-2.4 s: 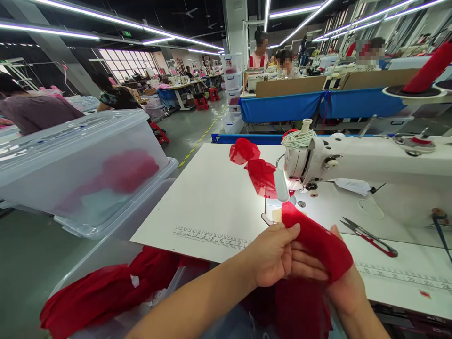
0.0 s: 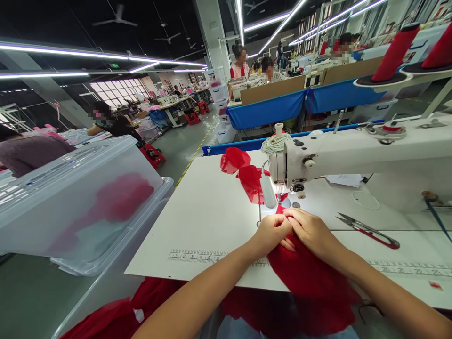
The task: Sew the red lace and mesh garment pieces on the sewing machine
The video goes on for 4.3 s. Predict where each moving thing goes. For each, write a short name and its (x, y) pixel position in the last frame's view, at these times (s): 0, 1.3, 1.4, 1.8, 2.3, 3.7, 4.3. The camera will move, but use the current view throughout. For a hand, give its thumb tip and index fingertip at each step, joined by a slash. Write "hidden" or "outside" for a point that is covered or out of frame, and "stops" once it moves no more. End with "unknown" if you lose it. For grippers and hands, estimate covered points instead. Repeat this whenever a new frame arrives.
red lace and mesh garment piece: (311, 275) (302, 252) (302, 252) (302, 254) (303, 253) (304, 246) (306, 246)
left hand: (296, 225)/(288, 232) (271, 221)/(280, 214) (271, 221)/(281, 211) (273, 222)/(282, 212) (271, 219)/(281, 214) (296, 242)/(285, 214) (295, 244)/(283, 214)
right hand: (292, 218)/(284, 225) (301, 215)/(286, 217) (301, 215)/(287, 217) (301, 214)/(288, 218) (301, 215)/(284, 213) (305, 218)/(285, 213) (307, 217)/(285, 211)

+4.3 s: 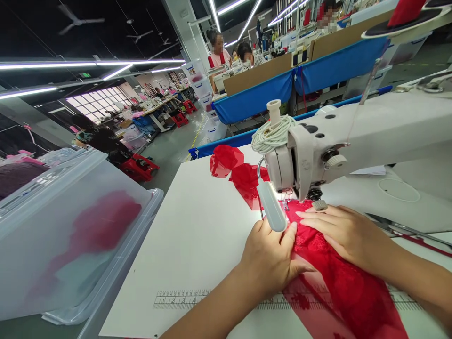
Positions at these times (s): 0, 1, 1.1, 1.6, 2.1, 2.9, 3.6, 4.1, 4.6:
red lace and mesh garment piece: (335, 273) (331, 270) (331, 269) (331, 268) (327, 268) (329, 264) (328, 260) stops
left hand: (320, 275)/(294, 224) (311, 255)/(291, 244) (315, 257)/(294, 235) (316, 270)/(295, 230) (319, 276)/(295, 231) (315, 271)/(298, 228) (308, 262)/(293, 223) (318, 265)/(291, 233) (319, 273)/(296, 227)
right hand: (327, 227)/(297, 221) (322, 231)/(304, 238) (322, 231)/(306, 238) (328, 223)/(313, 231) (309, 211)/(318, 214) (327, 218)/(304, 218) (322, 214)/(318, 226) (310, 221)/(297, 219) (324, 217)/(311, 226)

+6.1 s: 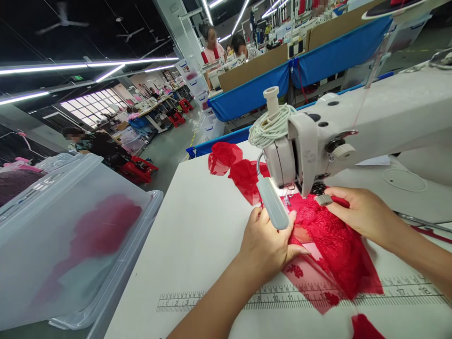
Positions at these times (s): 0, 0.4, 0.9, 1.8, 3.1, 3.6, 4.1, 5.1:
red lace and mesh garment piece: (326, 247) (323, 243) (327, 247) (310, 227) (316, 213) (321, 213) (319, 229) (319, 245)
left hand: (314, 255)/(294, 212) (289, 221)/(285, 211) (291, 232)/(288, 229) (298, 269)/(304, 279) (286, 213)/(280, 219) (312, 240)/(288, 220) (286, 227)/(286, 238) (288, 233)/(298, 222)
right hand: (323, 200)/(318, 204) (322, 202)/(313, 205) (318, 207)/(311, 206) (342, 238)/(312, 210) (325, 216)/(318, 213) (326, 203)/(326, 208) (330, 227)/(322, 232) unknown

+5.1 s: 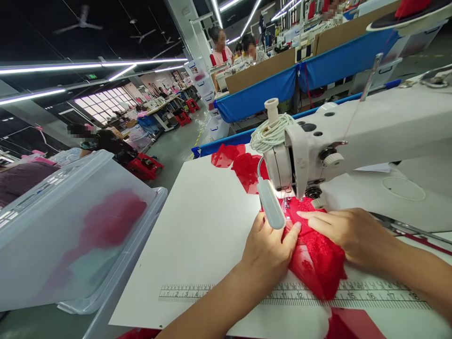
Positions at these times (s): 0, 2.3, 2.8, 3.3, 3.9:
left hand: (285, 234)/(295, 224) (280, 233)/(291, 222) (286, 232)/(289, 229) (285, 233)/(292, 222) (295, 246)/(297, 226)

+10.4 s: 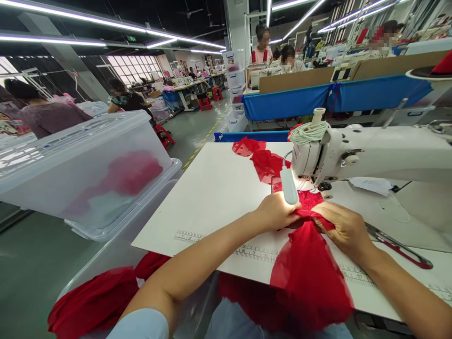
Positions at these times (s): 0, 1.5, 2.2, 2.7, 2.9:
red lace and mesh garment piece: (308, 207) (305, 216) (305, 213) stops
left hand: (300, 217)/(289, 217) (315, 247)/(294, 220) (305, 236)/(295, 209) (309, 248)/(294, 210) (309, 245)/(295, 208)
right hand: (314, 215)/(311, 218) (318, 219)/(312, 222) (332, 219)/(316, 219) stops

